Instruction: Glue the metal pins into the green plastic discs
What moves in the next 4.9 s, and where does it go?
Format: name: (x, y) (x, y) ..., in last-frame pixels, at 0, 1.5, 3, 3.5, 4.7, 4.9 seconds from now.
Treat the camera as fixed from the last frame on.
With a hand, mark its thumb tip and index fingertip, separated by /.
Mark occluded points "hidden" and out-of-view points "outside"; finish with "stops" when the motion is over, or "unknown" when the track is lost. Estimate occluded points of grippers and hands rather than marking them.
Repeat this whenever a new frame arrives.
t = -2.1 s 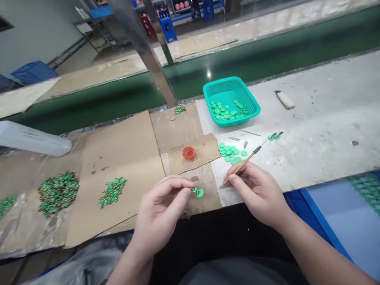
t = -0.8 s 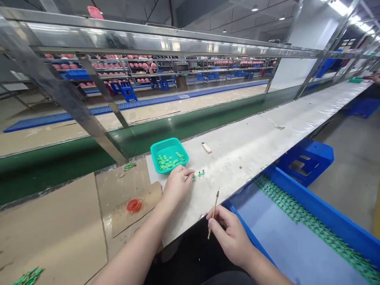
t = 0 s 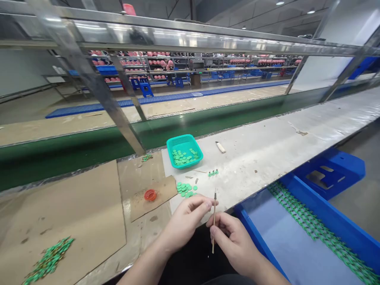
thin wooden glue brush: (214, 223) outside outside outside outside outside
small white-handled knife: (220, 147) (213, 161) (135, 267) (132, 274) outside (167, 246)
left hand: (213, 198)/(213, 206) outside outside outside outside (141, 281)/outside
right hand: (208, 227)/(210, 234) (204, 166)/(210, 165) (131, 270)/(122, 278) (127, 277)/(127, 282) outside (163, 249)/(161, 262)

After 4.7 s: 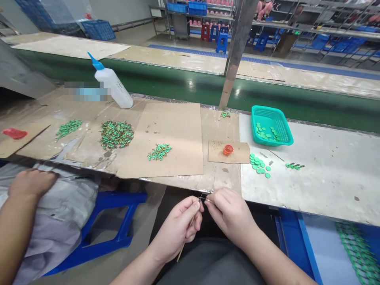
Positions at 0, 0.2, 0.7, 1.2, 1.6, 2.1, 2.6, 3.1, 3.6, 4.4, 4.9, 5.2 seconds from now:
thin wooden glue brush: (188, 231) (211, 215) (222, 224) (222, 224) (221, 223) (218, 224) stops
small white-handled knife: (208, 200) (238, 192) (244, 199) (244, 196) (242, 199) (243, 197) (243, 197) (244, 197) (245, 197) (243, 200) stops
left hand: (204, 200)/(201, 212) (222, 202)/(217, 213) (238, 196)/(232, 207) (238, 197)/(231, 208) (238, 196)/(232, 209) (232, 194)/(231, 208) (230, 193)/(230, 208) (231, 196)/(231, 206) (231, 196)/(231, 207) (233, 198)/(228, 211) stops
right hand: (210, 200)/(210, 208) (238, 192)/(236, 200) (243, 197)/(240, 203) (242, 195)/(241, 203) (241, 195)/(241, 203) (240, 194)/(240, 203) (240, 194)/(240, 202) (240, 194)/(240, 203) stops

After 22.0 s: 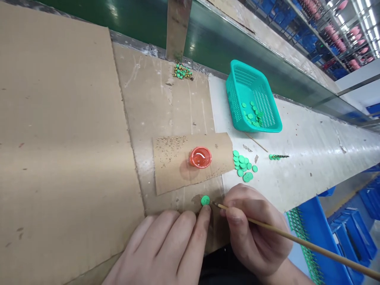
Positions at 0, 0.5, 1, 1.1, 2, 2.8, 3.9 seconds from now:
thin wooden glue brush: (294, 238) (291, 242) (301, 215) (291, 223) (244, 231) (236, 234) (238, 231)
green plastic disc: hidden hidden hidden (205, 200) (220, 220) (215, 214) (218, 217)
right hand: (229, 206)/(227, 224) (225, 208)/(224, 224) (246, 198)/(238, 197) (238, 201)/(229, 199) (233, 216)/(230, 226) (224, 215)/(225, 229) (225, 220)/(229, 225)

